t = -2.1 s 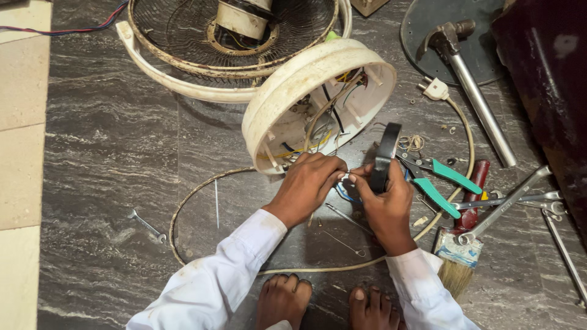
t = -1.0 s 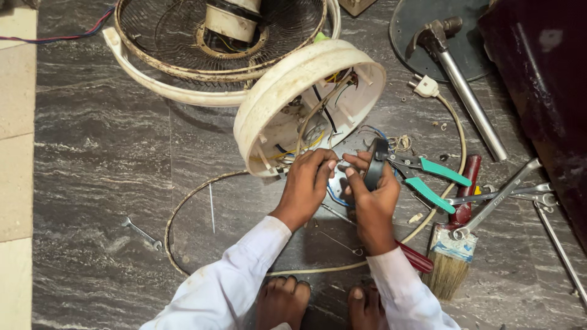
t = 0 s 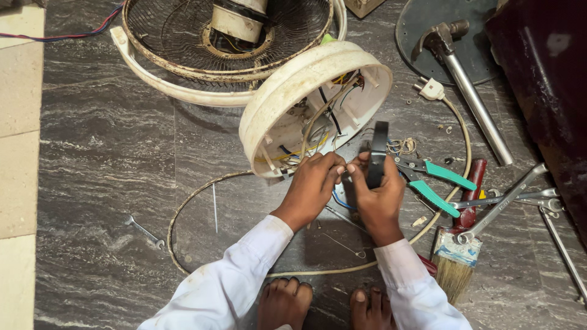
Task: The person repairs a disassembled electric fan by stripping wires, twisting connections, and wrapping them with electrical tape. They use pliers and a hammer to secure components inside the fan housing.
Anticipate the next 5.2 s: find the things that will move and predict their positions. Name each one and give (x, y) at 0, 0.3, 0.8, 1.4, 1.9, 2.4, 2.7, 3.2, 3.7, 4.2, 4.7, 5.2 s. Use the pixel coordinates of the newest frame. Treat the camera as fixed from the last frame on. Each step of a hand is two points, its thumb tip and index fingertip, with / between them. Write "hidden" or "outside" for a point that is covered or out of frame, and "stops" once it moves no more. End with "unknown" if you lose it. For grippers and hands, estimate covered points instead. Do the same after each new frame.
black electrical tape roll: (378, 153) (378, 154) (362, 172) (361, 168) (364, 161) (362, 158) (362, 159) (360, 151) (368, 133) (377, 138) (366, 175) (355, 182)
bunch of thin fan wires: (346, 168) (346, 168) (338, 166) (335, 170) (338, 170) (338, 166) (338, 170) (340, 176) (341, 168) (345, 170) (339, 155) (340, 156)
left hand: (340, 169)/(340, 169) (341, 171)/(339, 165) (338, 167)/(335, 157) (332, 173)/(340, 160) (334, 169)/(339, 164) (339, 164)/(339, 157) (334, 172)/(334, 163) (338, 177)/(338, 173) (342, 180)/(342, 175) (344, 176)/(342, 172) (336, 169)/(341, 148) (338, 159)/(341, 153)
right hand: (350, 165)/(362, 158) (350, 165)/(362, 152) (352, 186)/(353, 176) (345, 177)/(346, 176) (347, 171)/(350, 178) (344, 168)/(343, 172) (345, 173)/(340, 170) (346, 179)/(343, 156) (352, 151)/(353, 139) (370, 158)/(373, 141) (361, 210)/(359, 200) (342, 205)/(350, 194)

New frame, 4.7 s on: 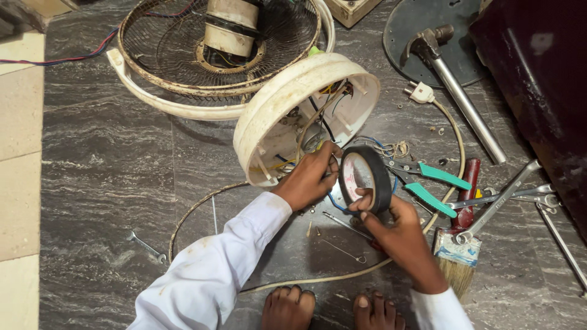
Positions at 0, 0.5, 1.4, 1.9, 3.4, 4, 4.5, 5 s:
black electrical tape roll: (364, 180) (354, 187) (365, 155) (370, 155) (358, 183) (369, 171) (369, 157) (366, 141)
bunch of thin fan wires: (336, 161) (338, 162) (344, 168) (347, 176) (340, 163) (341, 170) (343, 179) (339, 173)
left hand: (334, 175)/(338, 154) (336, 165)/(338, 159) (342, 170)/(341, 167) (343, 180)/(341, 175) (341, 162)/(339, 160) (341, 172)/(337, 167) (340, 184)/(341, 178) (338, 180)/(333, 174)
right hand: (361, 214)/(358, 205) (341, 211)/(350, 200) (353, 175)/(354, 160) (357, 174)/(356, 156) (346, 196)/(358, 185) (348, 187)/(354, 178) (352, 182)/(350, 165) (357, 165)/(353, 160)

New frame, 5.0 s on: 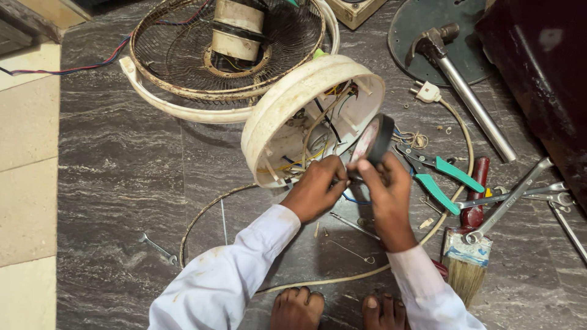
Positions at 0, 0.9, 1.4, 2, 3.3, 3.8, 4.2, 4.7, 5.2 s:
black electrical tape roll: (372, 142) (369, 190) (376, 167) (378, 171) (375, 165) (371, 164) stops
green-handled wire stripper pliers: (433, 174) (433, 174) (433, 174) (433, 174) (427, 172) (458, 167) (447, 156) (432, 156) (435, 166)
bunch of thin fan wires: (346, 174) (347, 170) (346, 168) (347, 173) (345, 169) (344, 166) stops
left hand: (345, 182)/(340, 175) (346, 166)/(344, 166) (348, 170)/(341, 163) (347, 175)/(345, 170) (347, 173)/(341, 164) (345, 167)/(340, 162) stops
right hand: (364, 166)/(360, 161) (348, 214)/(364, 185) (356, 193)/(361, 174) (354, 187)/(364, 179) (406, 177)/(434, 155) (446, 183)/(442, 166) (421, 178)/(420, 144) (420, 156)/(425, 143) (435, 205)/(439, 175)

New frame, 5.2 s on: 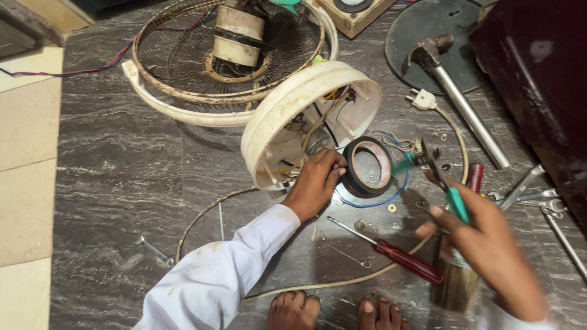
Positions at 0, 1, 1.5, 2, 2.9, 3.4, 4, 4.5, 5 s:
green-handled wire stripper pliers: (431, 172) (399, 192) (396, 234) (408, 199) (396, 154) (394, 154) (394, 158) (411, 170) (438, 182)
right hand: (431, 210)/(435, 181) (425, 208)/(414, 200) (416, 253)/(393, 222) (401, 215)/(395, 176) (396, 159)/(393, 147) (395, 158)/(391, 147) (395, 157)/(391, 147) (400, 176)/(410, 152) (430, 190)/(436, 163)

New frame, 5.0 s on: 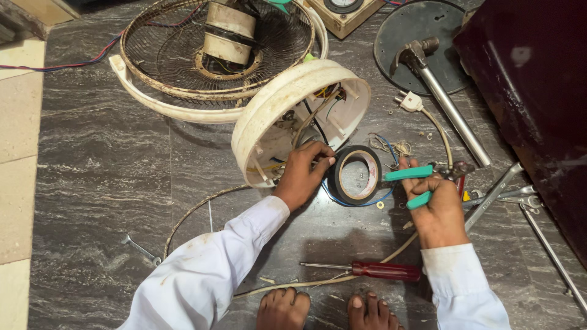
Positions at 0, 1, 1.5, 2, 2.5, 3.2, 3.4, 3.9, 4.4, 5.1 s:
black electrical tape roll: (355, 174) (356, 175) (356, 174) (356, 178) (357, 178) (354, 182) (353, 182) (352, 189) (359, 188) (358, 182)
green-handled wire stripper pliers: (424, 181) (425, 225) (375, 210) (384, 150) (384, 148) (373, 150) (376, 159) (378, 156) (369, 143) (409, 181)
right hand: (417, 188)/(422, 163) (449, 250)/(429, 210) (397, 229)/(363, 192) (383, 166)/(375, 139) (386, 162)/(376, 141) (367, 170)/(356, 139) (376, 161)/(365, 146) (381, 160)/(383, 145) (412, 161)/(380, 134) (429, 198)/(393, 166)

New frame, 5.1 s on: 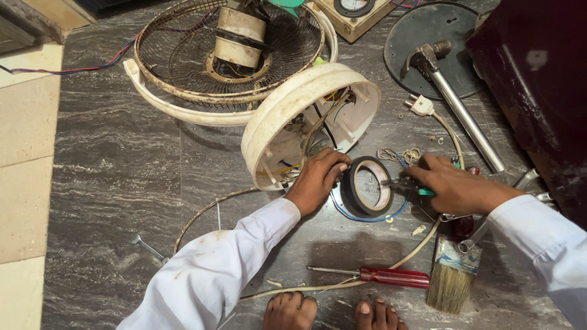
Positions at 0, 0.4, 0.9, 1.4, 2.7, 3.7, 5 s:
green-handled wire stripper pliers: (419, 185) (424, 169) (395, 163) (395, 166) (402, 169) (419, 164) (402, 167)
bunch of thin fan wires: (344, 166) (343, 167) (343, 165) (342, 163) (339, 160) (306, 176) (306, 176)
left hand: (343, 165)/(346, 161) (340, 169)/(346, 161) (342, 164)/(347, 159) (340, 163)/(346, 159) (337, 159)/(341, 158) (352, 173)/(351, 149) (376, 167)/(364, 152)
right hand: (440, 203)/(403, 170) (448, 191)/(413, 149) (410, 186)/(389, 149) (405, 190)/(391, 151) (406, 189)/(403, 174) (413, 178)/(425, 136) (405, 187)/(394, 170)

